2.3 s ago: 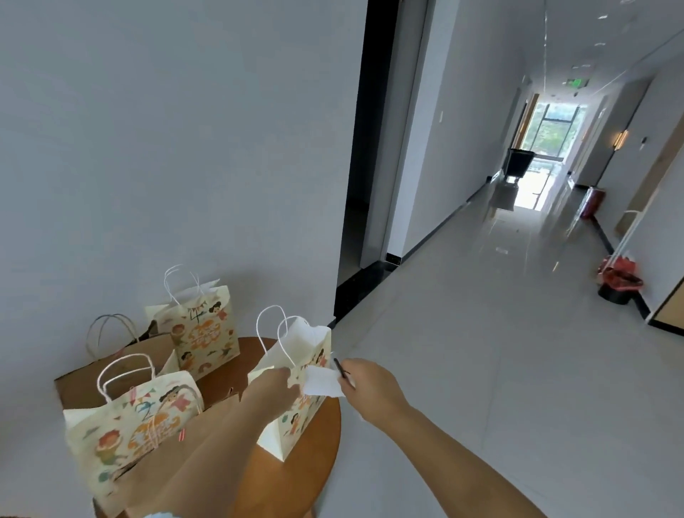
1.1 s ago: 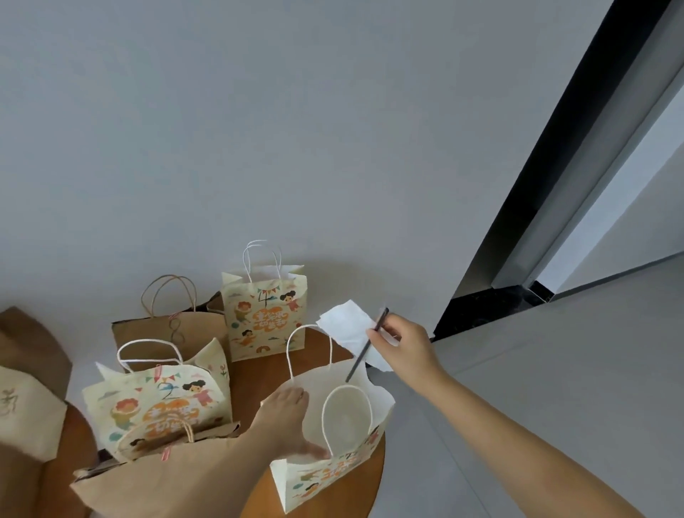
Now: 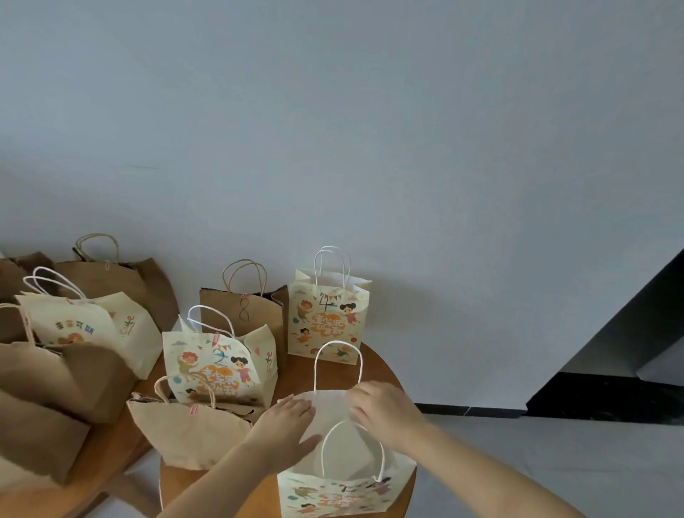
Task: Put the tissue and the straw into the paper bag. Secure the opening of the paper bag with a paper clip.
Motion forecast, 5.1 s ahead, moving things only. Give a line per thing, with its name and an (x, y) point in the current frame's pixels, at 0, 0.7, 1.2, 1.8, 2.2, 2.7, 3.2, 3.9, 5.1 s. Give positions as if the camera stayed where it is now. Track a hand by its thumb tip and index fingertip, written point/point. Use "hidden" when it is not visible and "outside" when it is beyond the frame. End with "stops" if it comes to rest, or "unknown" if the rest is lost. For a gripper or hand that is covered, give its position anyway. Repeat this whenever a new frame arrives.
cream cartoon paper bag marked 7: (342, 468) (296, 462) stops
left hand: (334, 433)/(322, 394) (96, 382)/(86, 359) outside unknown
right hand: (352, 398)/(350, 399) (132, 364)/(137, 348) outside unknown

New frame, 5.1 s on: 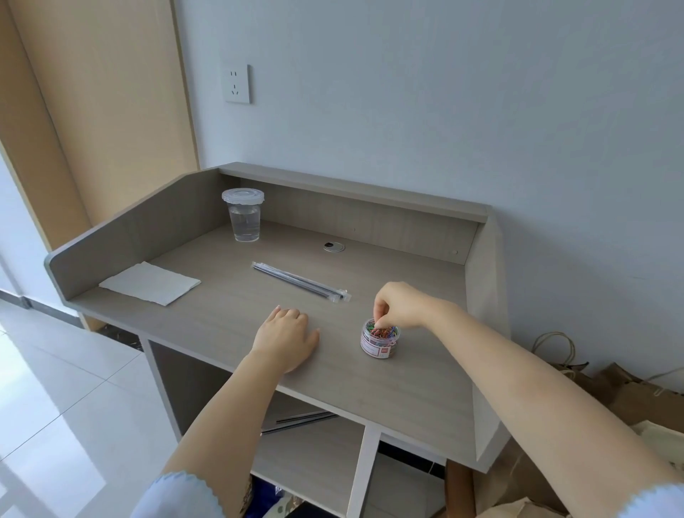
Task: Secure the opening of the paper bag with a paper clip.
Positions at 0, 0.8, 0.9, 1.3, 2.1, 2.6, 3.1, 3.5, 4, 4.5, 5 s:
pink paper clip: hidden (380, 302) (380, 301) (393, 311) outside hidden hidden hidden outside outside outside
left hand: (317, 324)/(303, 318) (330, 317)/(320, 308) (343, 309)/(336, 295) (372, 308)/(371, 317) (639, 377)/(621, 360) outside outside outside outside outside outside
right hand: (376, 324)/(374, 322) (391, 297)/(388, 294) (390, 296)/(389, 293) (400, 309)/(396, 307) outside unknown

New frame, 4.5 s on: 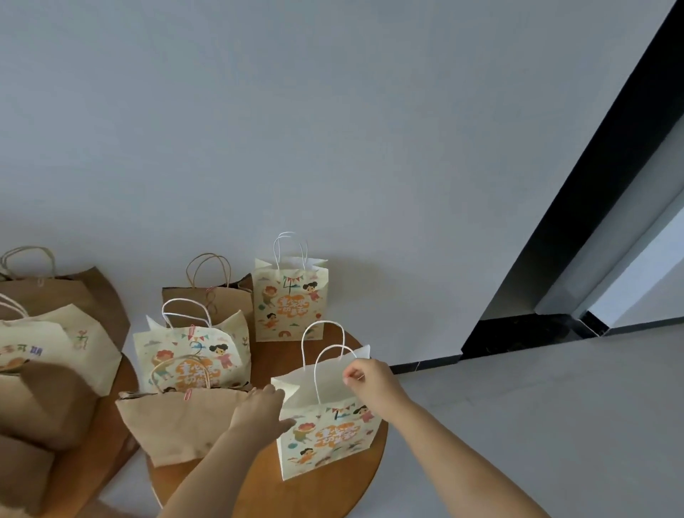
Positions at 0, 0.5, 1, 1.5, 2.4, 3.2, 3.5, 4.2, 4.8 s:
pink paper clip: (349, 375) (342, 370) (342, 370) hidden hidden hidden hidden (324, 378) (324, 378)
left hand: (297, 413)/(284, 397) (300, 397)/(299, 392) (328, 399)/(315, 384) (331, 384)/(315, 391) (329, 377)/(314, 388) (330, 377)/(314, 389) (328, 376)/(313, 388) (326, 385)/(311, 379) (315, 397)/(307, 387)
right hand: (347, 373)/(343, 372) (339, 368)/(335, 367) (341, 364)/(336, 364) (337, 360)/(331, 358) (333, 366)/(327, 369) (335, 374)/(331, 375) (334, 376)/(327, 376) (363, 407)/(360, 363) (368, 384)/(366, 367)

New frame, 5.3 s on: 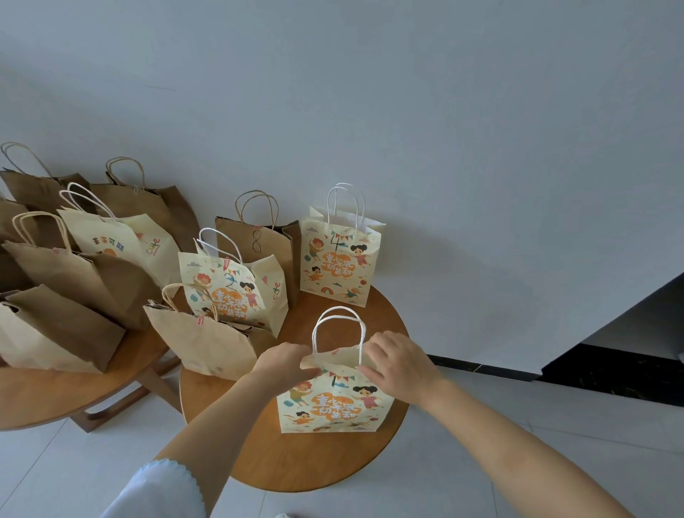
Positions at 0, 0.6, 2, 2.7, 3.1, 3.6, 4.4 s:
cream cartoon paper bag marked 7: (336, 396) (329, 396) (329, 396) (327, 396) (328, 394) (332, 393) (297, 424)
pink paper clip: (333, 352) hidden (337, 354) hidden hidden (314, 371) (314, 371)
left hand: (322, 367)/(315, 353) (326, 358)/(316, 356) (332, 354)/(312, 364) (330, 353)/(306, 366) (330, 350)/(308, 363) (308, 366)/(304, 350) (256, 375)/(262, 363)
right hand: (357, 364)/(370, 358) (337, 352)/(330, 334) (343, 346)/(340, 340) (346, 359)/(342, 351) (347, 405)/(339, 370) (375, 378)/(379, 320) (349, 370)/(361, 374)

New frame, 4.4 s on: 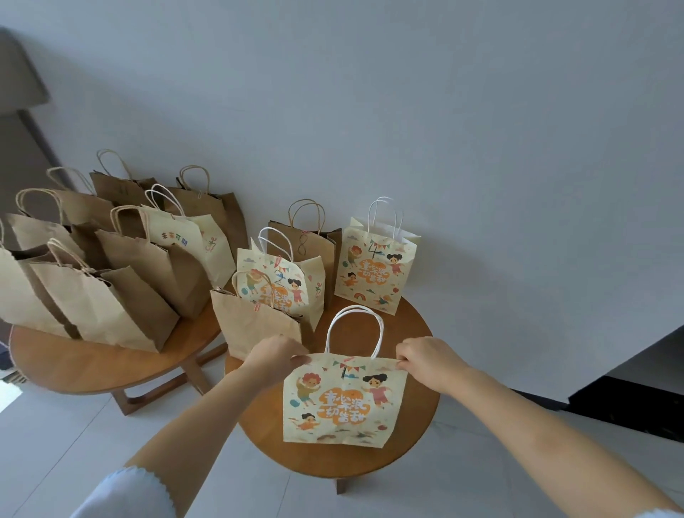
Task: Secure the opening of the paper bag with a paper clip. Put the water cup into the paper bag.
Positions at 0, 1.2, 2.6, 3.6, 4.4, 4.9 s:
cream cartoon paper bag marked 7: (343, 401) (249, 381) hidden hidden hidden hidden
left hand: (310, 354)/(313, 346) (213, 338)/(218, 338) outside outside outside outside
right hand: (392, 356)/(402, 362) (291, 352)/(297, 355) outside outside outside outside

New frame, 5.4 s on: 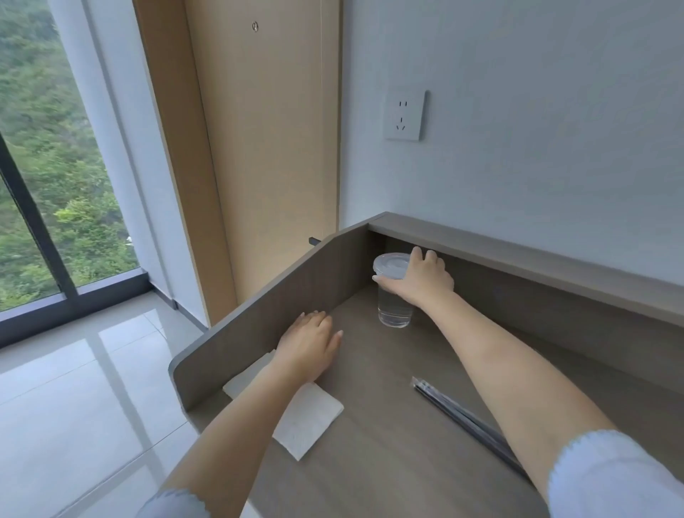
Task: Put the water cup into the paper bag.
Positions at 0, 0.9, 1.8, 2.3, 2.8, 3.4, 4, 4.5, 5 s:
clear lidded water cup: (394, 290) (435, 327) hidden hidden hidden hidden hidden hidden hidden
left hand: (338, 326)/(330, 315) (371, 343)/(363, 338) unknown
right hand: (373, 276)/(416, 250) (408, 306)/(445, 284) unknown

